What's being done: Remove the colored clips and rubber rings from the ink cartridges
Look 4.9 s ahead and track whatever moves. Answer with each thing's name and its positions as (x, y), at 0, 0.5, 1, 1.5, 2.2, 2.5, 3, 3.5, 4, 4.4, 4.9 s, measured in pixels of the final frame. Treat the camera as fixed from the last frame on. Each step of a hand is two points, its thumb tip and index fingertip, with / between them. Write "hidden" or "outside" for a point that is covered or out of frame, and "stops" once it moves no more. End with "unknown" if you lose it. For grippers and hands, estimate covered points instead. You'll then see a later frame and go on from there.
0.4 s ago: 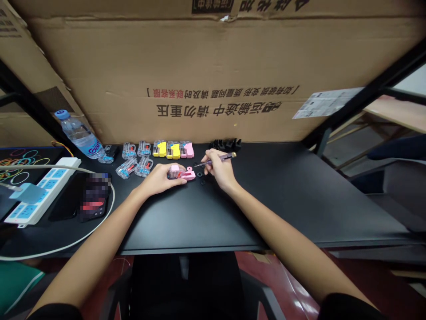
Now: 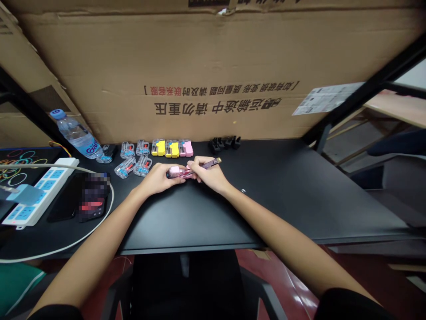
purple precision screwdriver: (208, 165) (207, 167) (206, 163) (215, 159) (208, 162) (202, 166) (189, 175) (196, 177) (201, 172) (242, 149) (239, 142)
clear ink cartridge with pink cap: (175, 173) (176, 172) (180, 173) (174, 170) (161, 155) (165, 159) (167, 162) (173, 166) (166, 162) (172, 169) (172, 169)
pink cartridge clip: (188, 175) (187, 178) (189, 175) (187, 171) (175, 165) (180, 171) (178, 177) (184, 183) (190, 179) (236, 158) (235, 155)
left hand: (186, 180)/(187, 170) (189, 183)/(185, 178) (189, 181)/(186, 175) (188, 181)/(183, 168) (172, 154)/(167, 154) (176, 157)/(170, 161) (178, 160)/(174, 162) (183, 169)/(176, 169) (175, 158)/(169, 159) (179, 169)/(177, 158) (179, 170)/(177, 159)
right hand: (186, 161)/(196, 174) (183, 166)/(195, 176) (190, 163)/(196, 174) (200, 155)/(203, 165) (192, 155)/(196, 169) (190, 161)/(190, 167) (181, 173)/(180, 175) (186, 177)/(197, 184) (192, 174)/(203, 180) (235, 154)/(242, 159) (232, 143)/(232, 140)

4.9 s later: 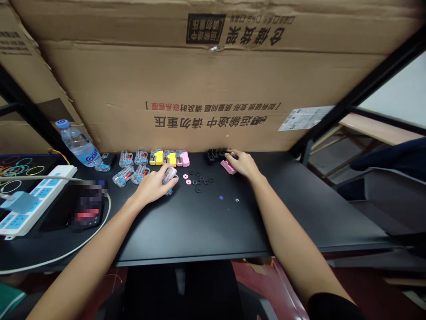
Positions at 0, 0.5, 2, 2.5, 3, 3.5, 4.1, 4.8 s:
purple precision screwdriver: (232, 154) (231, 153) (204, 163) (195, 180) (199, 180) (204, 174) stops
clear ink cartridge with pink cap: (170, 178) (167, 178) hidden (150, 171) stops
clear ink cartridge with pink cap: (180, 158) (180, 158) (187, 155) (171, 173) (163, 171) (173, 185) (172, 186) (176, 189)
pink cartridge clip: (185, 159) (185, 159) (195, 157) (182, 173) (181, 177) (186, 193) (186, 193) (190, 196)
left hand: (176, 179)/(174, 168) (172, 178)/(174, 170) (165, 172)/(168, 164) (177, 173)/(176, 169) (181, 181)/(172, 174) (185, 199)/(177, 190) (185, 201)/(174, 191) (187, 200)/(178, 192)
right hand: (226, 155)/(226, 152) (225, 152)/(222, 148) (194, 165)/(194, 158) (180, 179)/(181, 177) (184, 178)/(182, 178) (193, 167)/(190, 181) (183, 172)/(189, 182) (185, 174)/(187, 181)

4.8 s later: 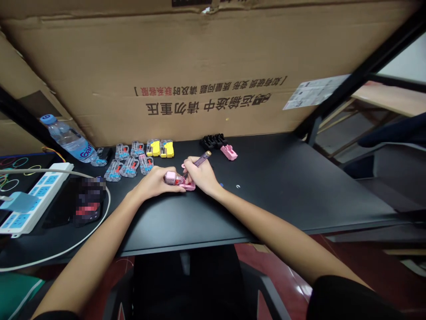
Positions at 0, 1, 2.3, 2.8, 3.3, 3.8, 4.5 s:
purple precision screwdriver: (199, 162) (200, 163) (201, 164) (203, 166) (197, 166) (215, 155) (199, 166)
clear ink cartridge with pink cap: (173, 180) (172, 178) (171, 174) (171, 175) (176, 175) (168, 170) (156, 160)
pink cartridge clip: (188, 186) (188, 188) (185, 180) (186, 183) (185, 179) (182, 173) (169, 160)
left hand: (186, 190)/(177, 182) (186, 193)/(178, 183) (185, 186)/(177, 177) (185, 189)/(177, 180) (188, 182)/(178, 177) (183, 180)/(175, 171) (173, 161)/(162, 161)
right hand: (182, 163)/(185, 171) (179, 164)/(188, 175) (179, 162)/(189, 175) (180, 165)/(190, 178) (182, 163)/(191, 176) (199, 149)/(201, 162) (186, 168)/(185, 180)

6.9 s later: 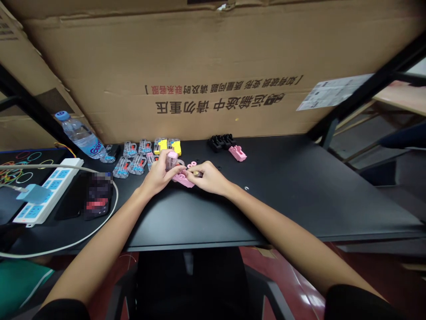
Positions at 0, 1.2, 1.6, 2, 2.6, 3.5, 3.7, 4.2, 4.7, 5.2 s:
purple precision screwdriver: (196, 173) (230, 144) (174, 149) hidden hidden hidden hidden hidden hidden hidden
clear ink cartridge with pink cap: (151, 160) hidden hidden hidden (151, 159) (157, 148) (156, 148) (155, 149) stops
clear ink cartridge with pink cap: (173, 164) (173, 175) (173, 175) (173, 175) (173, 168) (176, 157) (175, 156) (175, 158) (172, 156) (172, 156)
pink cartridge clip: (184, 180) (225, 157) stops
ink cartridge with yellow clip: (174, 147) (174, 147) (171, 148) (179, 152) (191, 159) (193, 152) (194, 150) (196, 147) (198, 151) (196, 152)
ink cartridge with yellow clip: (161, 146) (161, 146) (161, 146) (158, 148) (178, 146) (180, 140) stops
left hand: (183, 166)/(175, 155) (172, 161)/(171, 154) (172, 165)/(169, 164) (171, 166)/(168, 168) (177, 172)/(173, 167) (175, 169)/(176, 155) (175, 169)/(178, 157) (175, 168)/(179, 160) (174, 169)/(175, 157) (174, 167)/(175, 154)
right hand: (183, 172)/(195, 182) (223, 145)/(222, 147) (169, 153)/(171, 141) (157, 148)/(171, 141) (188, 146)/(192, 141) (194, 159)/(194, 146) (194, 155)/(195, 143) (197, 151)/(198, 142) (197, 153)/(199, 146) (196, 155)/(197, 147)

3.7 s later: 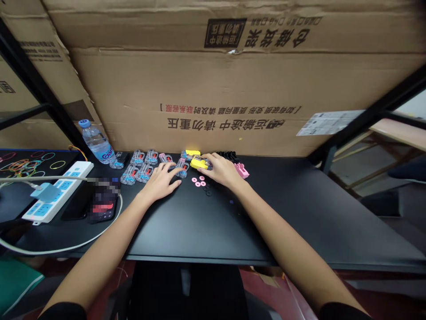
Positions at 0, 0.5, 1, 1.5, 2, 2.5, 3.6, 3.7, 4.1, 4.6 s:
purple precision screwdriver: hidden hidden hidden hidden hidden (210, 177) (206, 186) (204, 186) (221, 171) (216, 176)
ink cartridge with yellow clip: (200, 164) (203, 161) (204, 165) (202, 166) (198, 169) (190, 173) (187, 182) (185, 182) (187, 186) (188, 188)
left hand: (180, 180)/(184, 169) (180, 179)/(184, 172) (179, 180)/(181, 168) (179, 178)/(181, 165) (176, 174)/(181, 159) (187, 178)/(186, 171) (187, 176)/(183, 169) (190, 186)/(184, 177) (190, 198)/(185, 187) (192, 199)/(190, 188)
right hand: (200, 168)/(200, 157) (202, 165)/(203, 157) (202, 167)/(204, 160) (202, 168)/(203, 161) (198, 172)/(196, 163) (194, 179)/(192, 172) (194, 191)/(200, 191) (193, 192)/(199, 193) (207, 163)/(199, 172) (195, 171)/(199, 183)

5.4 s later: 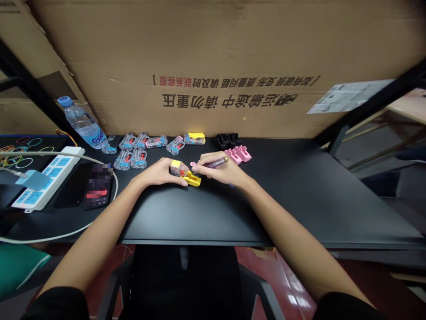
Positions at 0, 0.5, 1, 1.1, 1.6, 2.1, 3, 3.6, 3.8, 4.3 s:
purple precision screwdriver: (213, 164) (212, 166) (212, 159) (212, 159) (212, 165) (212, 167) (216, 156) (198, 171) (198, 173) (207, 161)
right hand: (191, 169)/(196, 175) (191, 168)/(196, 177) (190, 157)/(192, 168) (190, 158)/(192, 168) (191, 170)/(194, 177) (191, 171)/(198, 181) (200, 146)/(199, 167) (189, 177)/(192, 177) (192, 178)/(194, 178) (199, 166)/(205, 168)

